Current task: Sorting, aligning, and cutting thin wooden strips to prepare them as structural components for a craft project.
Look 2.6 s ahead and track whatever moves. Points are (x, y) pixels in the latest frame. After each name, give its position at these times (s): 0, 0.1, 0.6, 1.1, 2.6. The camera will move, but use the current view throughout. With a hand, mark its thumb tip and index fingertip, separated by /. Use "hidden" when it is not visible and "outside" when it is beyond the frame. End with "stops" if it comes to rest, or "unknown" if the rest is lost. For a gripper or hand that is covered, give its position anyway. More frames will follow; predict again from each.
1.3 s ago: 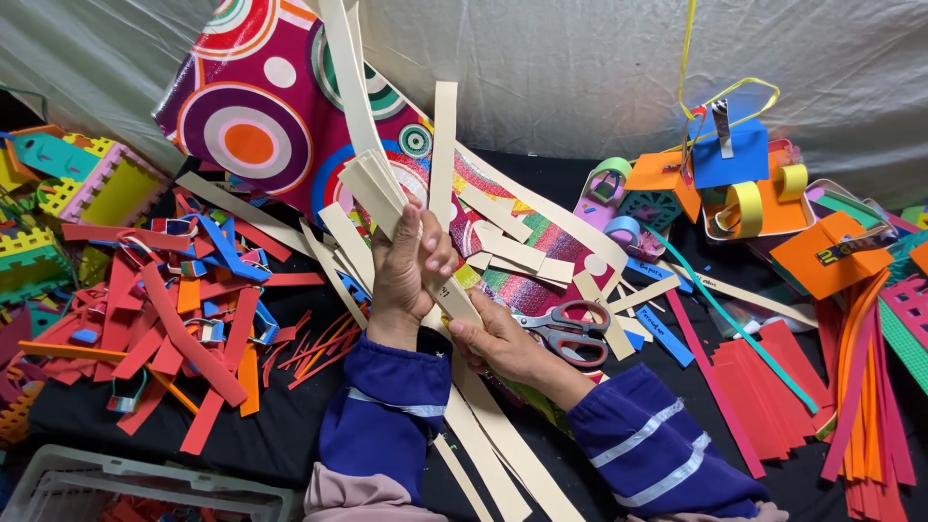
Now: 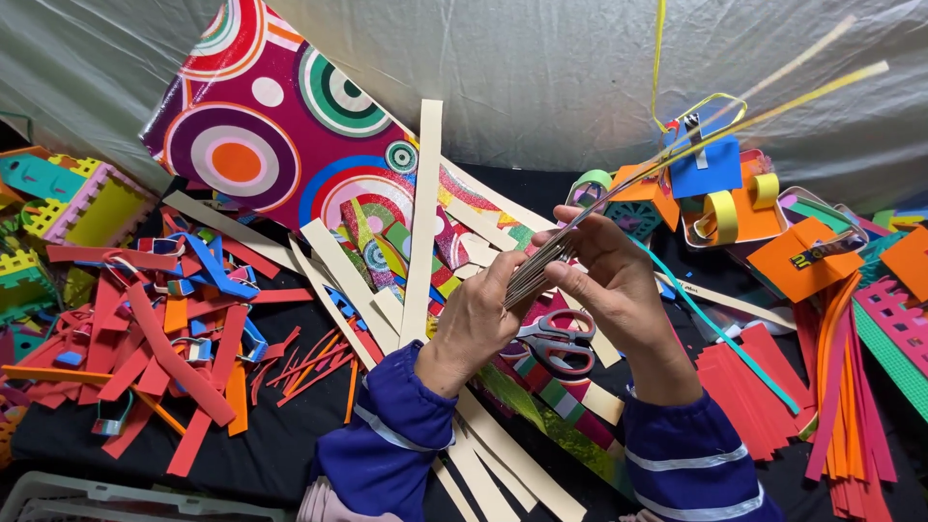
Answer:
bundle of thin cream strips: (539, 267) (540, 264) (529, 255) (506, 251) (401, 276)
scissors with gray and red handles: (541, 341) (541, 341) (541, 341) (541, 341) (522, 321)
left hand: (535, 289)/(529, 267) (533, 290)/(526, 267) (534, 277)/(523, 262) (523, 269)/(516, 249) (372, 231)/(412, 229)
right hand: (552, 268)/(558, 208) (556, 264)/(556, 209) (528, 264)/(564, 214) (519, 277)/(555, 204) (564, 344)/(542, 317)

